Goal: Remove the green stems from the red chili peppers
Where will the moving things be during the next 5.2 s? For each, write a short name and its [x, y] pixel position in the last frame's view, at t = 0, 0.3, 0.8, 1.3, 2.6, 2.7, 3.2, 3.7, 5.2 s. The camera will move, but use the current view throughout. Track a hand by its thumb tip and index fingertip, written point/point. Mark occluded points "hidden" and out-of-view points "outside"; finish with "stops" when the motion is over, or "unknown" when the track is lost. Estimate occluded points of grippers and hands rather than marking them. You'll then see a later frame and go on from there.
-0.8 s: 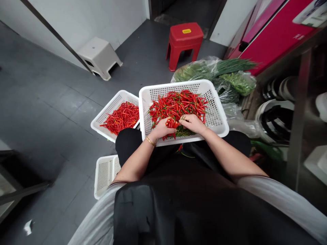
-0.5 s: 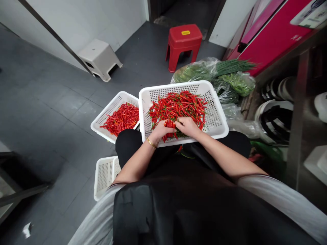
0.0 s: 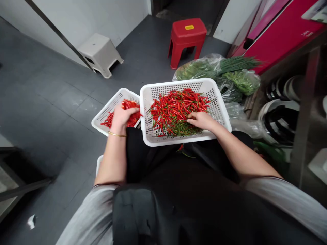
handful of red chili peppers: hidden hidden [172, 123] [171, 125] [160, 115] [158, 115] [147, 110] [147, 111] hidden
left hand: [140, 110]/[135, 107] [122, 109]/[114, 103] [178, 119]/[174, 124] [176, 127]/[172, 128] [167, 112]/[163, 117] [165, 113]/[162, 118] [153, 110]/[150, 111] [157, 111]/[153, 115] unknown
right hand: [188, 121]/[189, 119] [170, 131]/[173, 130] [178, 124]/[181, 127] [172, 116]/[178, 123] [164, 108]/[167, 113] [164, 108]/[165, 113] [160, 119]/[162, 121] [156, 114]/[157, 114] [164, 114]/[172, 117]

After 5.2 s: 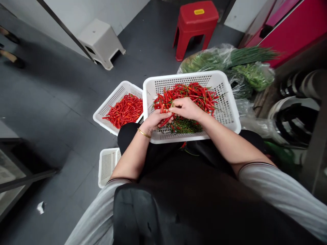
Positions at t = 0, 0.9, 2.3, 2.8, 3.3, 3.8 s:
right hand: [167, 110]/[176, 114] [170, 114]/[171, 113] [172, 116]/[176, 119] [168, 118]/[173, 122] [172, 119]/[175, 124] [172, 117]/[177, 121]

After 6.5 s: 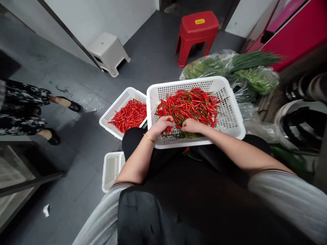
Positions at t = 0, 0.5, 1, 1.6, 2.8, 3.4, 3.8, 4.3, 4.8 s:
handful of red chili peppers: hidden hidden [178, 124] [168, 114] [168, 110] [169, 114] [169, 112] [179, 117] [177, 117]
left hand: [177, 124]/[172, 123] [142, 105]/[139, 102] [182, 121]/[178, 123] [173, 104]/[170, 111] [178, 111]/[174, 110] [176, 107]/[174, 113] [176, 106]/[175, 111] [187, 118]/[182, 118] [188, 120]/[182, 121]
right hand: [182, 130]/[185, 132] [184, 125]/[188, 128] [182, 116]/[186, 124] [190, 105]/[192, 106] [178, 107]/[178, 108] [178, 112]/[182, 114] [185, 95]/[185, 98] [183, 106]/[186, 109] [183, 110]/[184, 114]

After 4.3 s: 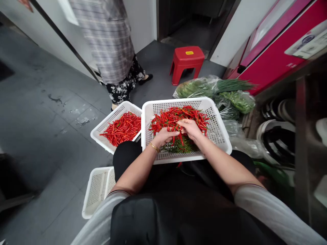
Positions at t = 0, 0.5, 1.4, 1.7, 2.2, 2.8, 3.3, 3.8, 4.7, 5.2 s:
handful of red chili peppers: [173, 132] [172, 132] [172, 136] [174, 134] [170, 133] [172, 132] [161, 132] [175, 131] [176, 140] [169, 136]
left hand: [181, 134]/[176, 133] [181, 136]/[175, 136] [180, 138]/[173, 137] [183, 141]/[175, 138] [177, 133]/[170, 133] [177, 138]/[172, 136] [166, 128]/[167, 131] [183, 135]/[179, 132] [184, 145]/[177, 145] [178, 129]/[175, 134]
right hand: [176, 122]/[179, 124] [176, 126]/[178, 129] [175, 131]/[176, 134] [176, 129]/[182, 134] [179, 127]/[178, 126] [176, 137]/[178, 139] [177, 117]/[176, 110] [177, 122]/[184, 126] [178, 132]/[185, 138] [175, 122]/[181, 128]

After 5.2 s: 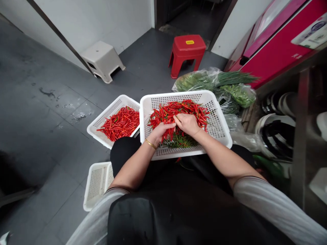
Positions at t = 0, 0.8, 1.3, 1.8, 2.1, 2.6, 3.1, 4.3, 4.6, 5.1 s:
handful of red chili peppers: [169, 131] [156, 122] [160, 126] [162, 127] [169, 129] [167, 129] [167, 127] [170, 126] [170, 126] [167, 129]
left hand: [178, 123]/[174, 128] [161, 118]/[161, 119] [168, 117]/[162, 120] [170, 120]/[165, 121] [180, 131]/[172, 132] [174, 125]/[172, 127] [178, 126]/[173, 125] [180, 129]/[175, 126] [180, 129]/[175, 127] [181, 129]/[172, 129]
right hand: [174, 116]/[180, 122] [170, 122]/[173, 120] [167, 129]/[172, 125] [170, 134]/[171, 135] [175, 122]/[176, 125] [182, 121]/[183, 121] [180, 125]/[180, 129] [174, 127]/[179, 127] [175, 127]/[180, 126] [172, 137]/[178, 144]

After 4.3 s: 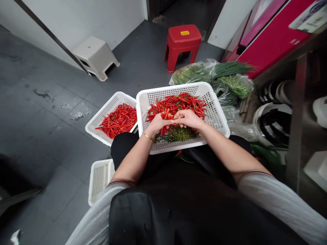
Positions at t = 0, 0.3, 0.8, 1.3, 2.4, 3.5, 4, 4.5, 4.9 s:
handful of red chili peppers: [166, 120] [166, 120] [163, 122] [113, 120] hidden hidden hidden hidden hidden
small bunch of red chili peppers: hidden hidden hidden hidden [157, 129] [171, 130] [174, 145] [175, 121] [176, 129]
left hand: [176, 122]/[171, 120] [177, 122]/[171, 121] [177, 122]/[168, 122] [120, 121]/[114, 115] [159, 123]/[157, 127] [177, 130]/[176, 135] [179, 139]/[179, 145] [177, 126]/[178, 122] [181, 132]/[181, 132]
right hand: [171, 121]/[175, 120] [172, 121]/[177, 119] [168, 130]/[175, 137] [168, 129]/[168, 130] [164, 129]/[165, 128] [174, 122]/[179, 130] [178, 124]/[181, 125] [180, 120]/[182, 122] [183, 140]/[184, 142]

